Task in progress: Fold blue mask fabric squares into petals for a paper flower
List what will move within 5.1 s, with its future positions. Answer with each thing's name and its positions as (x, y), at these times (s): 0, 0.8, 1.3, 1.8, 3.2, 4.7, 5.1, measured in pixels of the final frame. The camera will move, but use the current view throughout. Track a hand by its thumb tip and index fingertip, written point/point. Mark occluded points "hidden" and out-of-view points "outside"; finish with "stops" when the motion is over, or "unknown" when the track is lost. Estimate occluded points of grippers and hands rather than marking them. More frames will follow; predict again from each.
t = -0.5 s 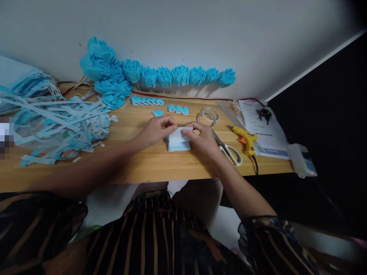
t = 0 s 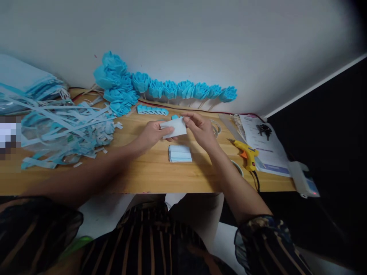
left hand: (176, 130)/(177, 129) (174, 131)/(175, 131) (176, 128)/(176, 129) (175, 133)/(174, 122) (174, 129)/(175, 121) (171, 129)/(170, 136) (173, 133)/(171, 139)
right hand: (183, 120)/(180, 119) (180, 132)/(180, 133) (180, 131)/(182, 120) (181, 130)/(181, 118) (179, 132)/(177, 123) (178, 133)/(177, 133) (179, 131)/(180, 130)

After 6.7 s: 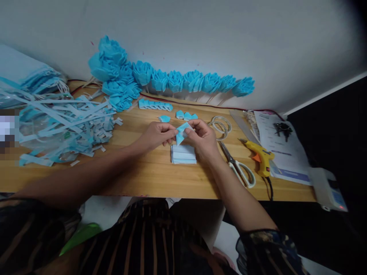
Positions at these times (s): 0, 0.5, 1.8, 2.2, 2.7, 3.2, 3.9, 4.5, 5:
blue and white mask fabric square: (182, 132) (181, 136) (181, 136) (177, 121) (180, 122) (177, 120) (178, 122) (182, 125) (182, 129)
left hand: (179, 132)/(177, 137) (179, 135)/(177, 138) (180, 133)/(178, 139) (175, 122)/(173, 125) (180, 125)/(173, 125) (175, 123)/(170, 128) (178, 127)/(173, 130) (178, 132)/(171, 136) (178, 131)/(175, 137)
right hand: (184, 129)/(185, 125) (183, 130)/(184, 129) (180, 132)/(184, 135) (186, 133)/(185, 117) (181, 132)/(175, 134) (180, 132)/(180, 133) (180, 130)/(182, 121) (178, 131)/(181, 128) (182, 129)/(182, 126)

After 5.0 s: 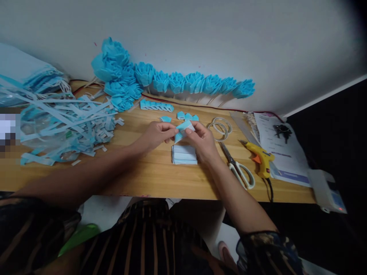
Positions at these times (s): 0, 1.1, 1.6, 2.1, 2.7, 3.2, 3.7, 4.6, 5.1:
right hand: (183, 130)/(183, 127) (180, 133)/(181, 121) (182, 131)/(184, 125) (187, 136)/(183, 135) (186, 132)/(181, 129) (180, 133)/(181, 137) (186, 128)/(188, 132) (183, 132)/(185, 135) (183, 131)/(184, 131)

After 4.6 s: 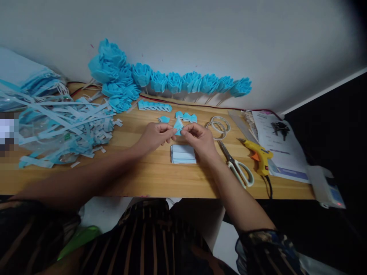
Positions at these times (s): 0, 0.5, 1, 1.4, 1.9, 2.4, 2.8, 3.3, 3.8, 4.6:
right hand: (181, 132)/(183, 134) (181, 130)/(182, 130) (180, 130)/(183, 133) (182, 128)/(185, 132) (178, 131)/(182, 133) (188, 123)/(187, 133) (177, 132)/(182, 137) (180, 134)/(177, 126) (178, 132)/(178, 134) (178, 131)/(177, 128)

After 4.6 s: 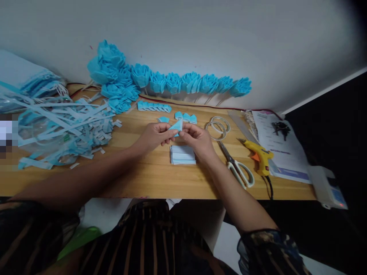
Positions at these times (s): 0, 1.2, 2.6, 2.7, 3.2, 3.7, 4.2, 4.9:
blue and white mask fabric square: (177, 128) (177, 134) (177, 135) (177, 134) (178, 134) (176, 135) (177, 133) (176, 137)
right hand: (177, 132)/(176, 128) (184, 132)/(174, 131) (181, 130)/(182, 136) (182, 129)/(183, 137) (178, 133)/(182, 137) stops

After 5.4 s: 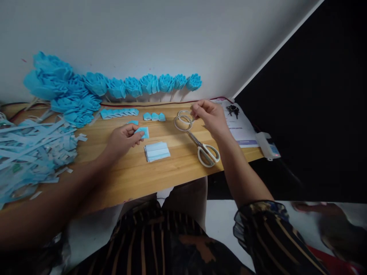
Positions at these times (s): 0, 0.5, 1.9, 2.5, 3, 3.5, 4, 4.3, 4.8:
blue and white mask fabric square: (143, 133) (144, 134) (133, 140) (147, 149) (149, 146) (147, 144) (145, 138) (143, 135) (141, 129)
thin white tape roll: (182, 123) (180, 120) (154, 141) (151, 138) (152, 134) (152, 129) (148, 121) (145, 120) (146, 119)
left hand: (146, 133)/(141, 135) (148, 134)/(142, 136) (134, 140)/(132, 140) (150, 152)/(144, 153) (150, 149)/(147, 150) (149, 146)/(147, 149) (147, 139)/(144, 142) (145, 138)/(143, 140) (141, 130)/(135, 132)
right hand: (191, 103)/(192, 112) (178, 124)/(178, 125) (168, 141)/(157, 130) (161, 146)/(152, 138) (169, 141)/(149, 134) (167, 140)/(150, 134) (174, 129)/(163, 114) (190, 143)/(186, 131) (206, 156)/(204, 149)

